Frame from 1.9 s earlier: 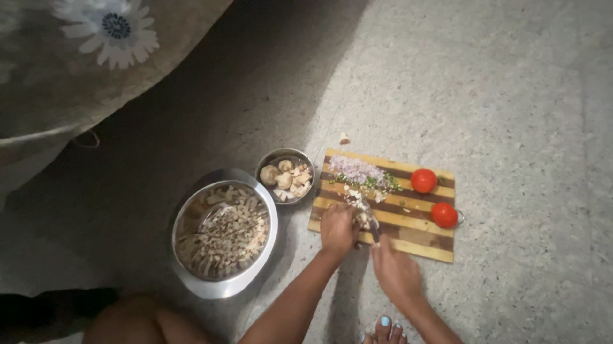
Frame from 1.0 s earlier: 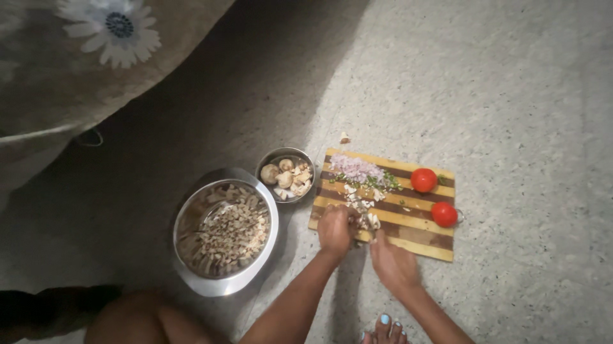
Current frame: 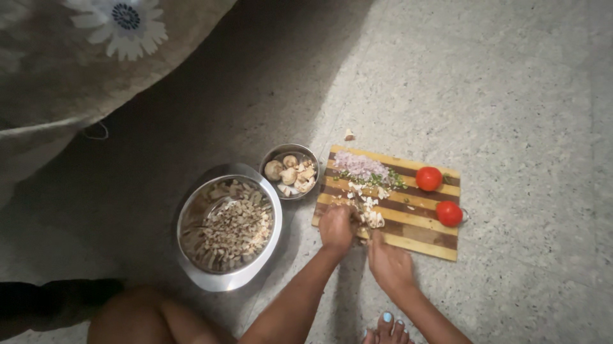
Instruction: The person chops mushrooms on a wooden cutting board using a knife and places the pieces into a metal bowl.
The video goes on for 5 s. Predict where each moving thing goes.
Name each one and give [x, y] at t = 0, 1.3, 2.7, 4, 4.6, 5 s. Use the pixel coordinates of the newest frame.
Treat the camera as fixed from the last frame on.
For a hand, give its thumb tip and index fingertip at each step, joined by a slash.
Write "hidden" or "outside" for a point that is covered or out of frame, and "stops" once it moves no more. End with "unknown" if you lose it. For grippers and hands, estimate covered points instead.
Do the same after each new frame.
knife with orange handle: [370, 233] [373, 224] [376, 217] [391, 217] [373, 219] [371, 219]
handful of chopped mushroom pieces: [370, 219] [371, 211] [374, 206] [372, 202] stops
left hand: [355, 222]/[357, 220] [356, 211]/[360, 205] [354, 213]/[360, 208] [359, 206]/[347, 179] [364, 203]/[347, 181] [364, 199]/[346, 180]
right hand: [369, 242]/[377, 242] [371, 233]/[380, 231] [379, 227]/[387, 224] [391, 228]/[401, 227] [375, 227]/[382, 224] [374, 234]/[377, 215]

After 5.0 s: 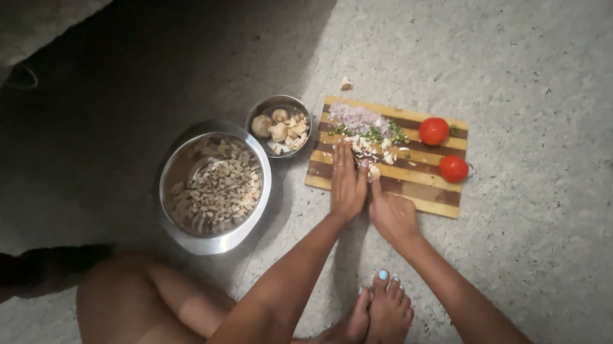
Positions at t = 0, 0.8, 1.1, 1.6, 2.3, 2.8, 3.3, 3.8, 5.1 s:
knife with orange handle: [370, 183] [387, 186] [385, 190] [377, 196] [374, 191] [380, 191] [373, 194] [367, 195] [390, 186]
handful of chopped mushroom pieces: [372, 161] [372, 161] [372, 161] [372, 161] [372, 161] [372, 161] [367, 176] [366, 175] [370, 171]
left hand: [364, 163]/[344, 142] [367, 171]/[347, 146] [358, 169]/[346, 147] [354, 186]/[347, 154] [358, 192]/[357, 186] [362, 198]/[358, 186] [353, 184]/[352, 178] [354, 183]/[349, 170] [341, 177]/[340, 168]
right hand: [373, 199]/[376, 179] [385, 197]/[395, 196] [386, 201]/[394, 202] [375, 207]/[382, 205] [375, 205]/[382, 203] [379, 204]/[387, 199] [372, 205]/[382, 204] [369, 207]/[377, 201] [392, 196]/[399, 182]

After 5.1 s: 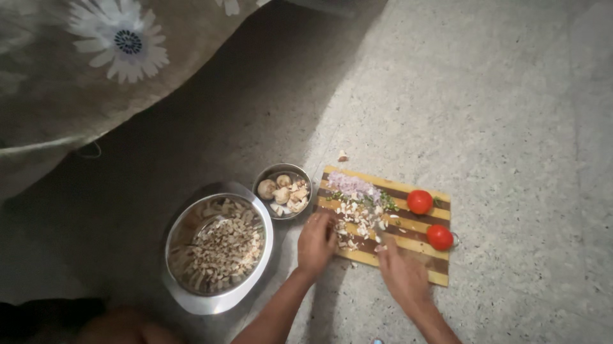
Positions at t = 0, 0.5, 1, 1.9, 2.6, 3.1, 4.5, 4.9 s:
knife with orange handle: [379, 241] [381, 254] [380, 247] [372, 247] [372, 247] [371, 248] [369, 246] [360, 248]
left hand: [333, 231]/[332, 223] [344, 230]/[343, 204] [349, 230]/[350, 208] [350, 226]/[351, 221] [349, 225]/[352, 223] [348, 226]/[350, 222] [335, 228]/[338, 214] [329, 229]/[323, 209]
right hand: [381, 251]/[387, 237] [385, 264]/[391, 255] [386, 259]/[390, 257] [370, 256]/[378, 254] [374, 256]/[380, 253] [371, 257]/[380, 251] [369, 255]/[377, 250] [359, 257]/[367, 256]

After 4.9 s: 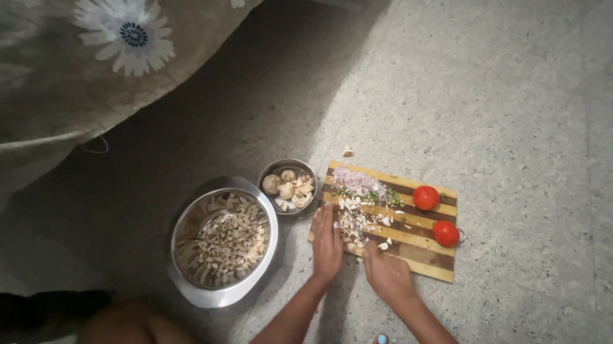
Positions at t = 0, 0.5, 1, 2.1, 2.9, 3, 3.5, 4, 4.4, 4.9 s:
knife with orange handle: [365, 243] [363, 242] [362, 244] [362, 245] [371, 238] [372, 240] [384, 242] [394, 253] [390, 247] [427, 244]
left hand: [335, 224]/[329, 204] [334, 239]/[321, 212] [342, 246]/[341, 217] [339, 236]/[330, 199] [357, 232]/[353, 200] [359, 229]/[359, 208] [353, 221]/[362, 206] [365, 233]/[382, 201] [374, 267]/[393, 222] [354, 231]/[354, 209]
right hand: [364, 252]/[372, 251] [367, 250]/[374, 247] [363, 253]/[370, 249] [363, 255]/[369, 246] [370, 249]/[378, 245] [371, 247]/[379, 244] [380, 248]/[387, 234] [381, 257]/[381, 252] [391, 256]/[395, 250] [431, 255]/[428, 237]

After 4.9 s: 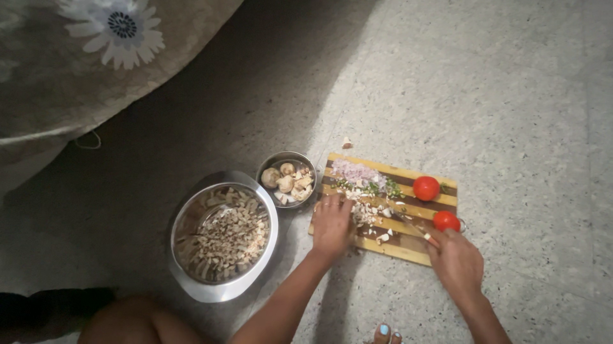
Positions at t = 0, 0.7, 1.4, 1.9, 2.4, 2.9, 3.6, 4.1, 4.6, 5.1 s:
knife with orange handle: [425, 236] [348, 248] [358, 230] [379, 219] [390, 210] [407, 231] stops
left hand: [351, 223]/[352, 201] [339, 255]/[343, 250] [343, 238]/[348, 234] [355, 228]/[357, 220] [271, 212]/[273, 203] [318, 236]/[322, 224] [314, 243]/[320, 238] [319, 249]/[323, 243] [310, 246]/[316, 243] [303, 243]/[308, 243]
right hand: [429, 246]/[426, 228] [356, 259]/[360, 248] [351, 246]/[365, 230] [363, 233]/[372, 223] [377, 219]/[388, 218] [411, 237]/[420, 228] [366, 273]/[352, 258] [370, 262]/[370, 253] [349, 269]/[343, 255] [332, 280]/[329, 270]

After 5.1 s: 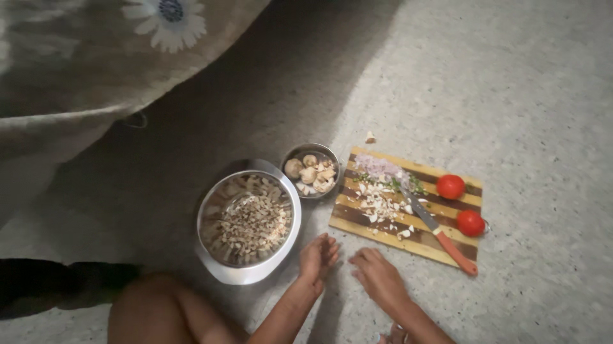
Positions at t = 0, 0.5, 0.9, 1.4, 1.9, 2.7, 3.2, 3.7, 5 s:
knife with orange handle: [436, 229] [436, 229] [436, 229] [434, 223] [451, 230] [462, 240] stops
handful of chopped mushroom pieces: [380, 205] [380, 205] [380, 205] [380, 205] [380, 205] [390, 213] [387, 209] [315, 205] [245, 225]
left hand: [324, 237]/[329, 238] [337, 246]/[351, 247] [305, 212]/[319, 212] [265, 207]/[264, 201] [339, 218]/[346, 200] [376, 226]/[377, 201] [376, 216]/[376, 205] [311, 214]/[303, 198] [364, 248]/[376, 250]
right hand: [353, 274]/[351, 264] [350, 265]/[345, 257] [393, 228]/[389, 221] [424, 227]/[426, 215] [449, 235]/[450, 226] [390, 234]/[394, 203] [384, 219]/[384, 202] [316, 215]/[313, 197] [376, 219]/[375, 214]

